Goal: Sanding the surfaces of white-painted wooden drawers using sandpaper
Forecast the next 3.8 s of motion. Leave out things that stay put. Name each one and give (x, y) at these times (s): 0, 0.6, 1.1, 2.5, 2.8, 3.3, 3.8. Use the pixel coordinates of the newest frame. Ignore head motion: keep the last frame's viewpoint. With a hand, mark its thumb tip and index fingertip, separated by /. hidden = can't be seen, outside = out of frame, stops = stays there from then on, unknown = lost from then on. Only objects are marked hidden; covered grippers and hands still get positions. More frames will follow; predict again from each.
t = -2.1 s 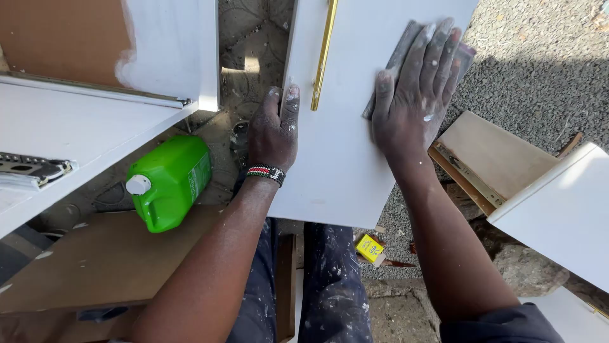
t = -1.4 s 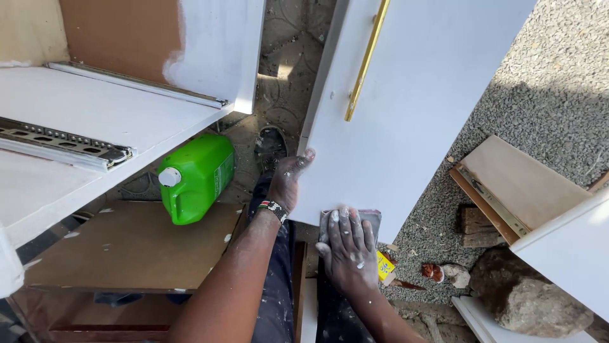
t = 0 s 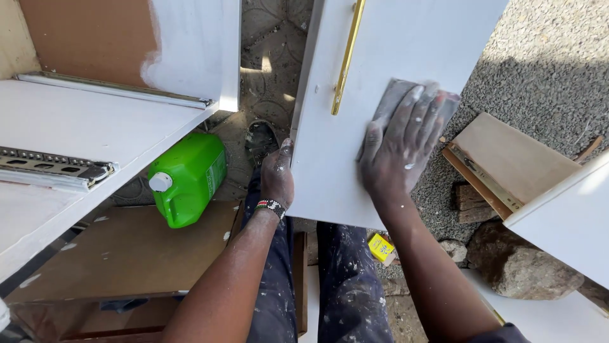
large white wooden drawer with gold handle: (395, 57) (411, 54) (404, 54) (404, 62) stops
folded gray sandpaper: (411, 119) (323, 182) (407, 120) (360, 180) (380, 188) (378, 185) (394, 187)
left hand: (286, 145)/(300, 160) (269, 140)/(295, 152) (287, 141)/(301, 151) (287, 137)/(292, 171) (286, 139)/(293, 174) (289, 138)/(302, 169) (285, 143)/(300, 168)
right hand: (371, 124)/(412, 92) (300, 207)/(293, 179) (372, 123)/(411, 91) (330, 203)/(398, 155) (348, 203)/(420, 166) (335, 198)/(404, 159) (355, 204)/(442, 169)

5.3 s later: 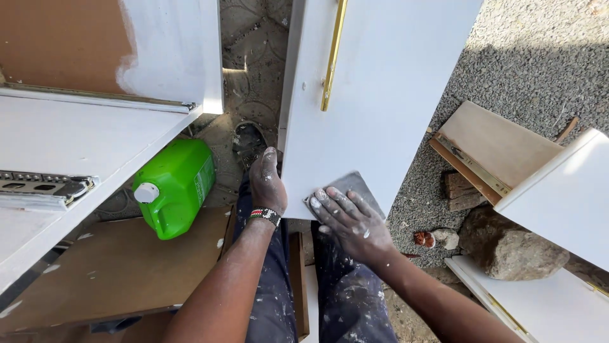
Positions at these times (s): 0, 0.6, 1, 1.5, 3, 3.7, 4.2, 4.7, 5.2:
large white wooden drawer with gold handle: (381, 52) (378, 60) (378, 58) (373, 55) (386, 49) (368, 24) (370, 16) (351, 22) (344, 32)
folded gray sandpaper: (344, 200) (352, 212) (361, 216) (392, 209) outside (337, 141) (349, 110) outside outside
left hand: (267, 155)/(283, 156) (270, 155)/(283, 160) (268, 155)/(283, 165) (269, 150)/(284, 161) (332, 24)/(319, 54) (326, 27)/(291, 24) (294, 9)/(288, 30) (284, 39)/(279, 57) outside/(243, 14)
right hand: (318, 228)/(314, 203) (331, 233)/(330, 212) (337, 226)/(345, 199) (356, 213)/(382, 193) outside (316, 164)/(308, 142) (323, 137)/(318, 105) outside outside

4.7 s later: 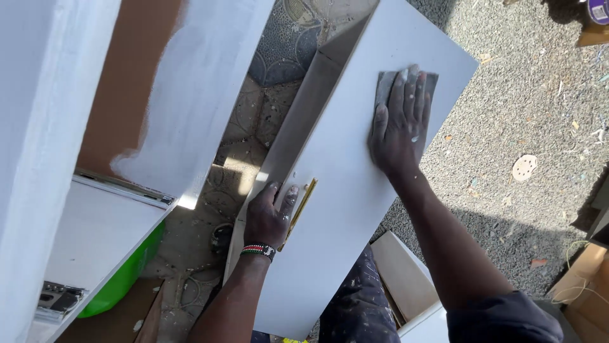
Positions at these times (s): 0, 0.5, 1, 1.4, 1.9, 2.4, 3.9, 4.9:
large white wooden drawer with gold handle: (338, 191) (333, 197) (345, 165) (350, 163) (349, 170) (355, 160) (353, 199) (361, 193)
folded gray sandpaper: (405, 100) (348, 103) (348, 200) (368, 176) (370, 173) (444, 23) (309, 258) (287, 220)
left hand: (292, 189)/(281, 190) (265, 156)/(266, 160) (304, 84)/(299, 92) (333, 97)/(314, 105) (328, 102)/(314, 110) (323, 97)/(316, 101) (226, 263)/(231, 253) (284, 212)/(244, 192)
right hand: (380, 108)/(399, 78) (325, 121)/(321, 88) (330, 226)/(319, 206) (349, 196)/(345, 169) (354, 194)/(351, 165) (426, 36)/(443, 3) (297, 282)/(290, 259) (354, 204)/(369, 181)

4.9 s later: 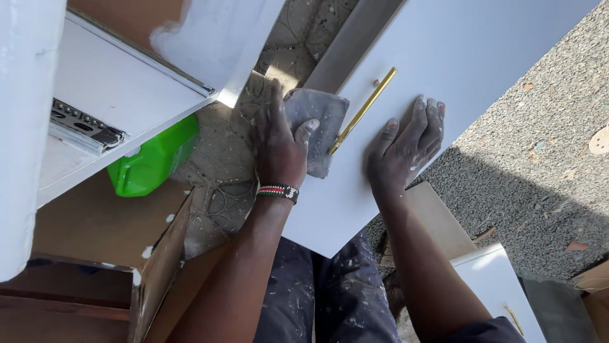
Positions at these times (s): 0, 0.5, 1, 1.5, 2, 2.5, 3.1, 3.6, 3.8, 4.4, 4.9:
large white wooden drawer with gold handle: (404, 110) (409, 97) (409, 99) (407, 94) (406, 86) (405, 89) (421, 75) (412, 83) (403, 82) (425, 67) (422, 69)
folded gray sandpaper: (314, 129) (299, 141) (336, 99) (329, 107) (318, 115) (355, 59) outside outside outside outside outside
left hand: (312, 120)/(273, 85) (318, 125)/(270, 96) (351, 106)/(312, 57) (347, 118)/(314, 89) (337, 118)/(302, 100) (370, 65)/(335, 45) outside outside (445, 14)/outside (437, 23)/outside outside
right hand: (393, 121)/(418, 97) (387, 118)/(412, 96) (388, 119)/(412, 97) (385, 115)/(411, 94) (386, 114)/(411, 91) (380, 118)/(405, 92) (415, 48)/(457, 17) (407, 59)/(441, 31) (417, 55)/(446, 29) (445, 41)/(477, 15) (449, 40)/(482, 14)

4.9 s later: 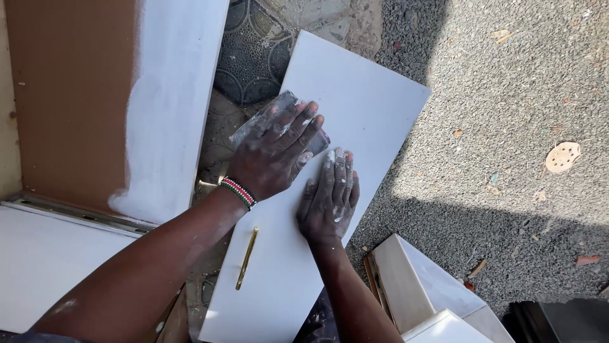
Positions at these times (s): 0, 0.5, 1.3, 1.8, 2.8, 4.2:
large white wooden drawer with gold handle: (295, 214) (303, 216) (297, 222) (298, 235) (303, 237) (296, 237)
folded gray sandpaper: (279, 129) (278, 154) (235, 267) (216, 279) (261, 212) (239, 278)
left hand: (308, 153)/(320, 117) (283, 146)/(265, 130) (233, 282)/(243, 278) (206, 301)/(219, 291) (272, 226)/(246, 212) (254, 283)/(223, 276)
right hand: (313, 181)/(330, 156) (312, 181)/(329, 152) (291, 214)/(319, 187) (274, 275)/(269, 254) (293, 262)/(295, 238) (288, 264)/(291, 238)

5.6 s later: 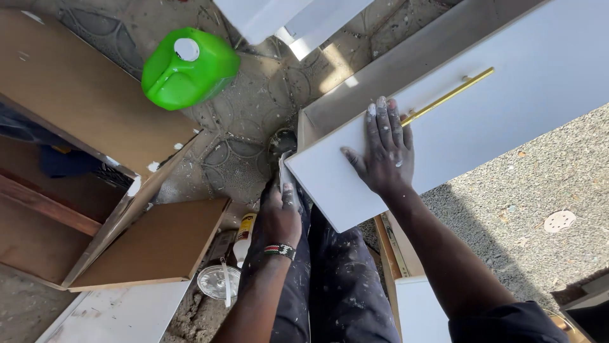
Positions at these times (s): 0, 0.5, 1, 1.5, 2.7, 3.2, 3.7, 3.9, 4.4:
large white wooden drawer with gold handle: (457, 110) (456, 117) (464, 122) (471, 141) (502, 181) (493, 159) (468, 162) (473, 156) (482, 153)
folded gray sandpaper: (285, 176) (293, 155) (375, 151) (430, 118) (518, 222) (461, 215) (415, 215) (407, 213) (436, 216)
left hand: (287, 185)/(285, 186) (309, 168)/(295, 150) (377, 177)/(385, 147) (364, 169)/(360, 145) (441, 209)/(444, 204) (429, 185)/(433, 181) (371, 159)/(351, 140) (354, 139)/(345, 131) (363, 141)/(356, 134)
right hand: (342, 151)/(370, 109) (344, 152)/(372, 120) (371, 158)/(369, 149) (470, 127)/(468, 119) (533, 244)/(531, 222) (472, 231)/(469, 220) (425, 227)/(422, 219) (430, 220)/(423, 217) (422, 208)/(415, 190)

